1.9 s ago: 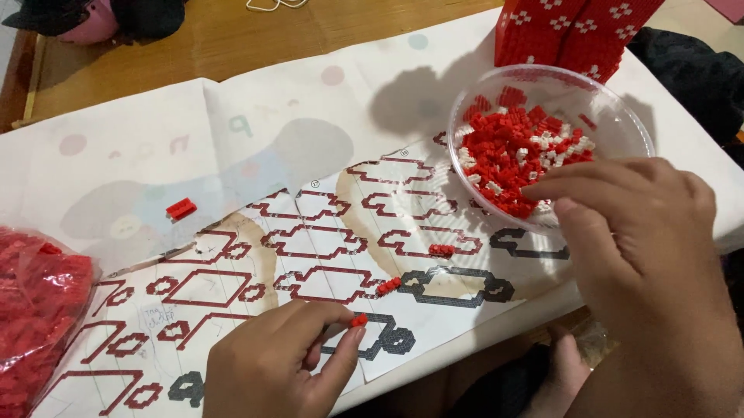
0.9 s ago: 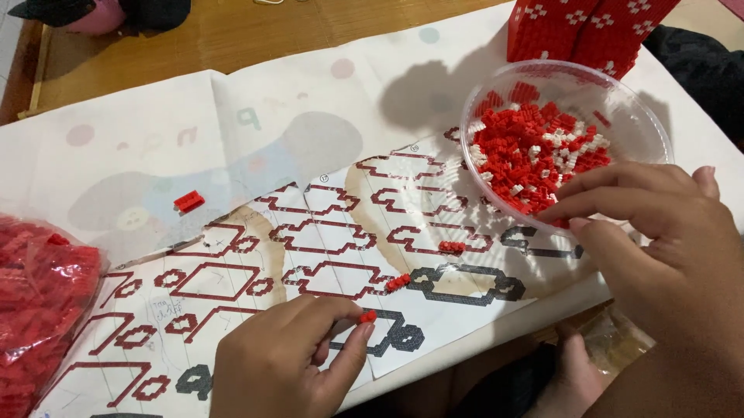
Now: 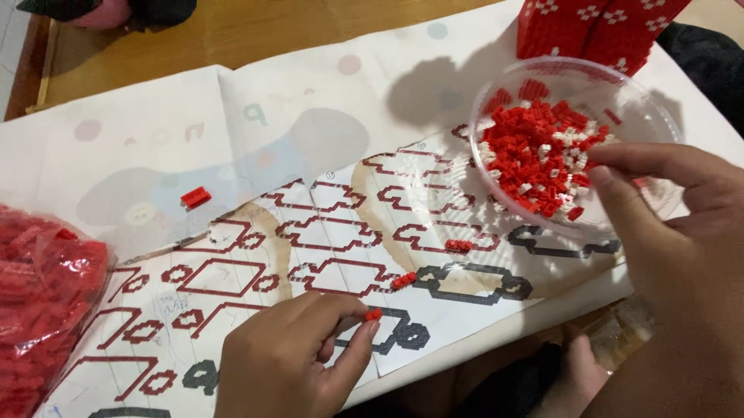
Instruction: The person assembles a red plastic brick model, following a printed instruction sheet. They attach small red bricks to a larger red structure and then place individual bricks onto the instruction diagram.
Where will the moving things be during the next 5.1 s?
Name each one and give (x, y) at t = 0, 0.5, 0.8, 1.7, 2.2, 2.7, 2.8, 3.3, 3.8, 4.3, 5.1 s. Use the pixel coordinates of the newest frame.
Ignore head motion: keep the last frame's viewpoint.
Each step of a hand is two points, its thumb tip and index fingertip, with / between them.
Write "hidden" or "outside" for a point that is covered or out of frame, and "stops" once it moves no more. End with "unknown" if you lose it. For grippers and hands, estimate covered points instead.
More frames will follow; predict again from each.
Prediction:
small red brick assembly: (372, 315) (373, 313) (373, 313) (376, 314) (375, 315) (376, 313) (376, 314) (377, 315) (362, 324) stops
tiny red brick: hidden hidden hidden hidden hidden hidden hidden (547, 204) (399, 318) (396, 315) (393, 313)
left hand: (368, 317)/(362, 318) (367, 312)/(366, 314) (369, 311)/(367, 312) (370, 312)/(368, 314) (370, 313)/(366, 316) (371, 314)/(366, 318) (371, 314)/(367, 318) (373, 319)/(363, 314) (360, 326)/(347, 330) (357, 330)/(347, 325) (359, 333)/(350, 317)
right hand: (598, 166)/(595, 147) (559, 224)/(522, 219) (556, 249)/(534, 216) (559, 234)/(504, 214) (557, 224)/(508, 206) (534, 236)/(504, 226) (524, 240)/(505, 231) (542, 218)/(554, 212) (411, 325)/(401, 312) (397, 320)/(390, 303) (396, 315)/(385, 302)

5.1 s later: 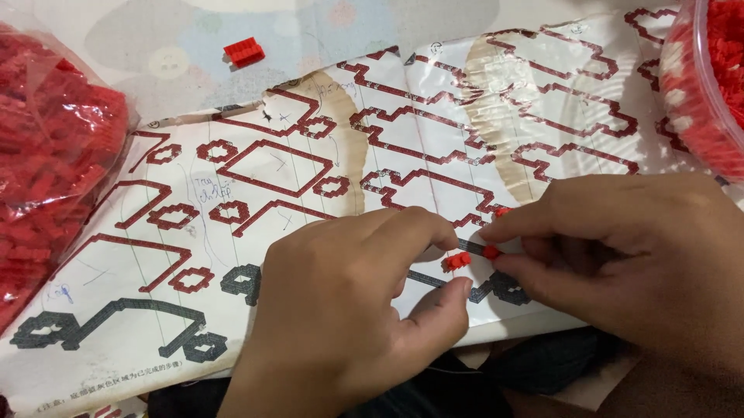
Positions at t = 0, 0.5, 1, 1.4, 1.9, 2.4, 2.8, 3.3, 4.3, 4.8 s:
small red brick assembly: (457, 261) (465, 259) (466, 259) (468, 258) (466, 257) (466, 255) (479, 259) (478, 245) (486, 249) (487, 248)
short red brick strip: (501, 212) (501, 212) (501, 212) (501, 212) (501, 212) (501, 212) (501, 212) (517, 213) (511, 221) (509, 226)
tiny red brick: (491, 252) (489, 252) (477, 257) (477, 257) (474, 255) hidden hidden hidden hidden hidden
left hand: (456, 271)/(447, 249) (450, 258)/(447, 261) (452, 259)/(450, 263) (454, 261)/(449, 263) (448, 268)/(446, 265) (456, 263)/(430, 283) (434, 289)/(457, 251) (451, 252)/(439, 281) (464, 232)/(458, 259) (464, 227)/(459, 265)
right hand: (494, 256)/(482, 236) (489, 255)/(485, 246) (485, 265)/(480, 247) (485, 264)/(482, 248) (496, 261)/(491, 264) (499, 282)/(476, 270) (551, 257)/(520, 213) (518, 236)/(497, 195) (514, 220)/(503, 201) (513, 226)/(505, 211)

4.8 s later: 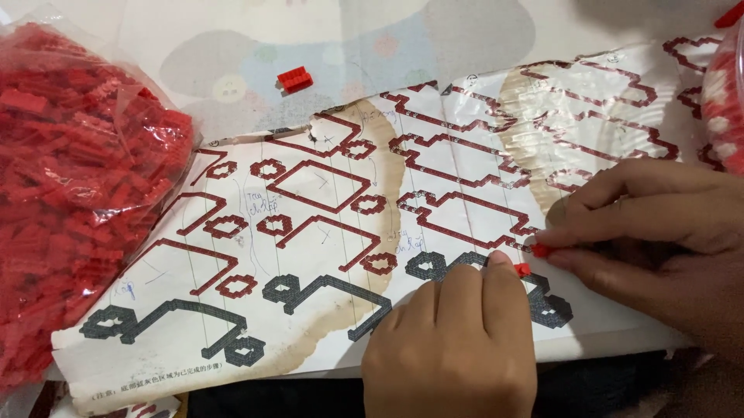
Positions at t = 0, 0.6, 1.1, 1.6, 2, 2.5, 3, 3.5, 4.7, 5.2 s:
small red brick assembly: (522, 269) (508, 275) (511, 273) (501, 271) (501, 271) (501, 272) (504, 273) (500, 277) (510, 280) (511, 279)
short red brick strip: (543, 250) (544, 234) stops
tiny red brick: hidden hidden hidden hidden hidden hidden hidden (547, 274) (521, 281) (521, 280)
left hand: (499, 248)/(493, 285) (492, 284)/(497, 259) (484, 281)/(504, 259) (479, 280)/(494, 260) (479, 278)/(495, 261) (479, 279)/(495, 263) (485, 279)/(498, 264) (491, 294)/(496, 266) (496, 290)/(496, 284) (494, 290)/(492, 290)
right hand: (547, 250)/(539, 235) (640, 277)/(620, 217) (686, 267)/(688, 198) outside outside/(738, 170) outside outside (548, 293)/(527, 260) (532, 295)/(525, 278) (527, 296)/(529, 279)

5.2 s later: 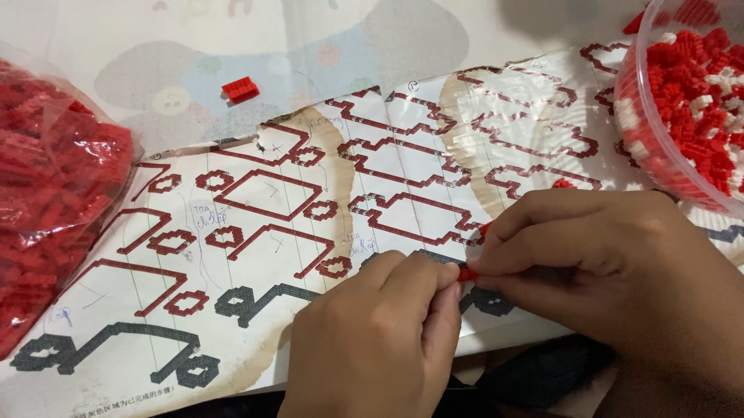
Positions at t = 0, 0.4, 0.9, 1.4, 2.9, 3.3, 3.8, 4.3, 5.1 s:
left hand: (447, 286)/(445, 286) (447, 264)/(439, 326) (446, 268)/(444, 289) (449, 266)/(443, 300) (458, 273)/(451, 274) stops
right hand: (477, 288)/(478, 272) (480, 277)/(477, 279) (479, 276)/(471, 270) (484, 268)/(477, 275) (693, 194)/(633, 175) (671, 211)/(625, 211) (679, 209)/(629, 203) (660, 215)/(651, 155) (653, 221)/(647, 134)

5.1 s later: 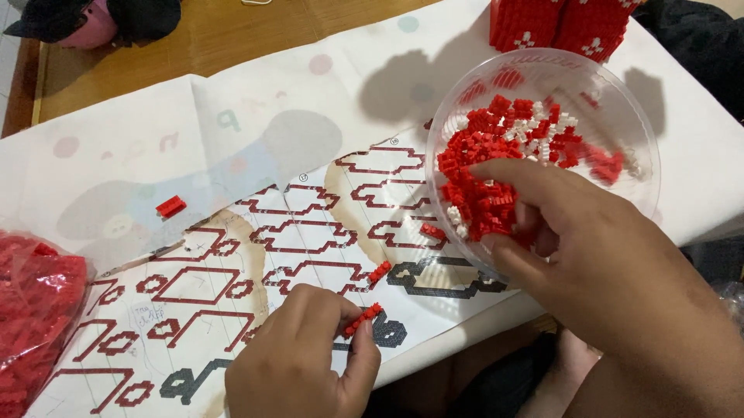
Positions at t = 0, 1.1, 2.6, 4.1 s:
right hand: (489, 245)/(474, 180) (495, 234)/(475, 191) (489, 245)/(471, 162) (485, 234)/(458, 236)

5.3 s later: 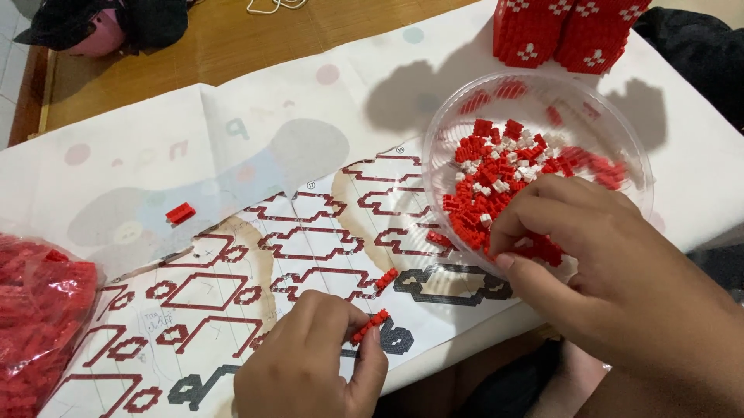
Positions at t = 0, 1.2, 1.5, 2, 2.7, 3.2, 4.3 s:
clear plastic bowl of red and white bricks: (537, 174) (537, 174) (537, 174) (540, 159) outside outside (312, 404)
left hand: (371, 324)/(359, 326) (370, 326)/(358, 325) (366, 325)/(358, 325) (366, 324)/(361, 307) outside/(258, 413) outside outside
right hand: (497, 259)/(503, 270) (434, 338)/(438, 337) (453, 317)/(446, 294) (629, 153)/(649, 136) (495, 269)/(471, 235) (410, 311)/(410, 291) (400, 334)/(423, 364)

